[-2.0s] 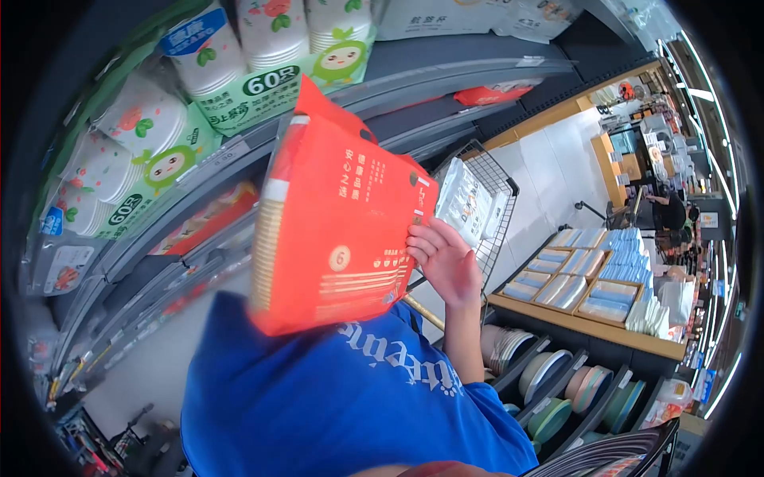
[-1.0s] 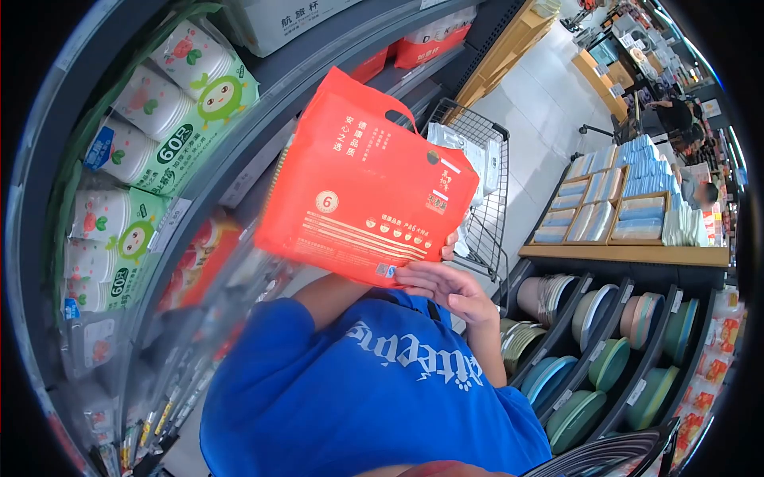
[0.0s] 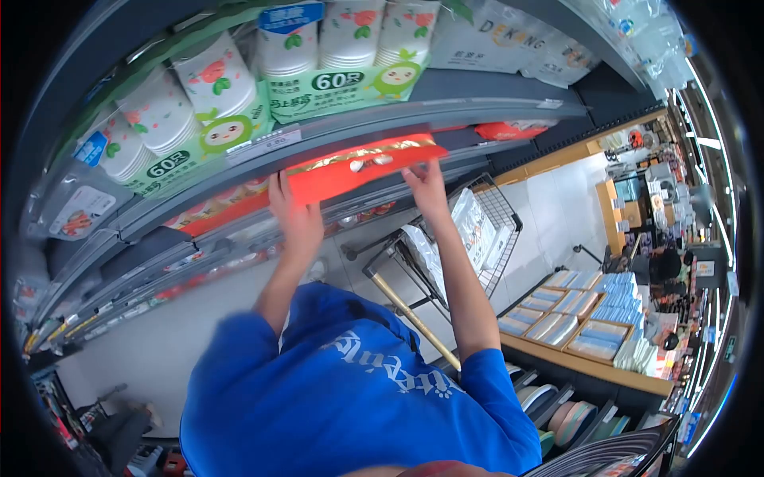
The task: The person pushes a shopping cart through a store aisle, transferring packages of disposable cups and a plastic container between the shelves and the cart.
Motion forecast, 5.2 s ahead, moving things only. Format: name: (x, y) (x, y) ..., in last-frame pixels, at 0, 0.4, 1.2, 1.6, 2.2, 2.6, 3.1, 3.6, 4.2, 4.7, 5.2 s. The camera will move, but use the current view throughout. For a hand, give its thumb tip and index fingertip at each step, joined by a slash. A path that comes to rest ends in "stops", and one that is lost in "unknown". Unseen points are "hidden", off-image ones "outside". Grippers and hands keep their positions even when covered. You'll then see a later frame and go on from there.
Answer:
red package of paper cups: (362, 167) (339, 167) (347, 159) stops
wire shopping cart: (456, 248) (456, 248) (456, 248) (456, 248) (467, 255) (464, 260) (442, 277) (404, 301) (345, 322) (305, 328) (270, 346)
left hand: (315, 191)/(284, 169) (315, 193)/(278, 170) (307, 447)/(390, 467) (545, 261)/(573, 222) (374, 297)/(387, 286) (365, 273)/(366, 268) (337, 270)/(339, 265) (285, 322)/(296, 306) (261, 316)/(261, 311) (232, 311)/(228, 310) (202, 324)/(199, 322)
right hand: (403, 176)/(414, 150) (362, 186)/(367, 156) (588, 474)/(598, 463) (578, 441)/(591, 423) (441, 328)/(436, 334) (407, 315)/(407, 320) (381, 350)/(401, 352) (342, 379)/(357, 381) (284, 399)/(291, 396) (237, 397)/(242, 394) (210, 406)/(218, 405)

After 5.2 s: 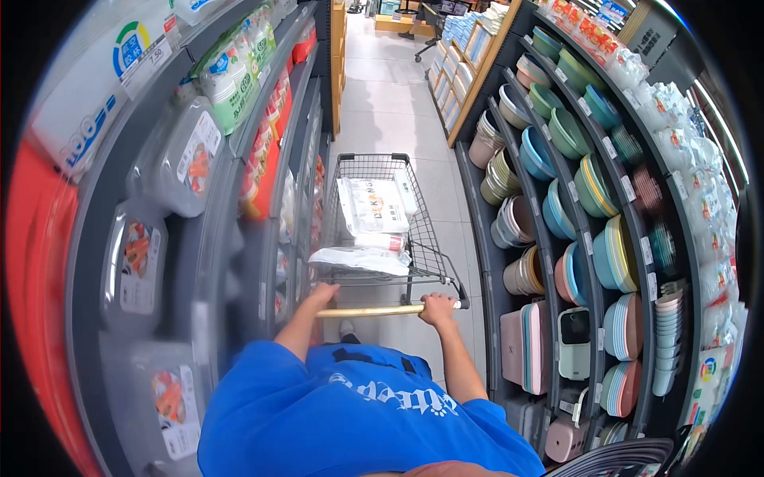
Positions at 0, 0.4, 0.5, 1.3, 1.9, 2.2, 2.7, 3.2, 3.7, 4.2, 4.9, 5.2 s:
wire shopping cart: (378, 224) (384, 263) (384, 278) (377, 335) (369, 362) (369, 368) (373, 360) (375, 361) (376, 350) (370, 339) (367, 316) (364, 299)
left hand: (338, 286)/(337, 296) (338, 327)/(337, 337) (338, 341)/(338, 351) (333, 387)/(335, 396) (336, 408)/(336, 413) (336, 419)/(339, 426) (336, 418)/(339, 425) (338, 421)/(341, 425) (337, 411)/(342, 420) (339, 407)/(346, 417) (341, 390)/(347, 401) (337, 372)/(344, 383)
right hand: (423, 311)/(424, 304) (423, 357)/(424, 344) (426, 370)/(422, 360) (420, 417)/(416, 409) (422, 430)/(419, 425) (421, 437)/(418, 432) (414, 442)/(418, 419) (444, 412)/(456, 402) (445, 396)/(456, 385) (445, 383)/(454, 372) (448, 358)/(455, 346) (444, 346)/(453, 334)

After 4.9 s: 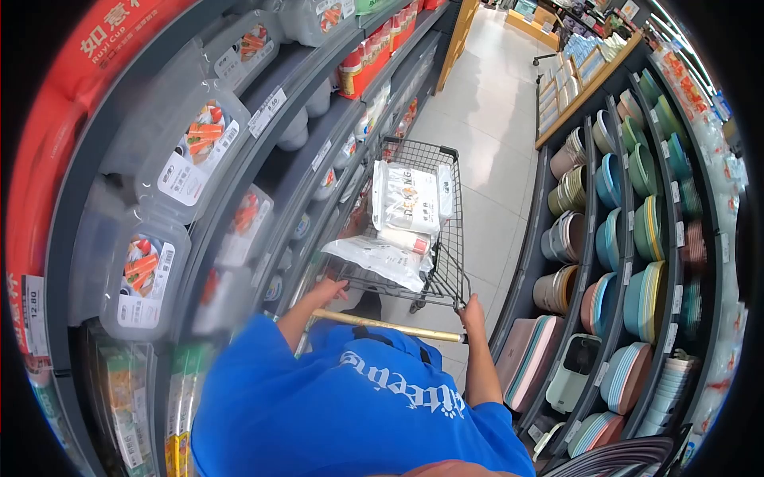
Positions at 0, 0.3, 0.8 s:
wire shopping cart: (407, 221) (411, 206) (418, 181)
left hand: (346, 282)/(345, 298) (352, 263)/(352, 280) (368, 235)/(366, 250)
right hand: (460, 308)/(472, 299) (462, 293)/(476, 286) (475, 265)/(487, 259)

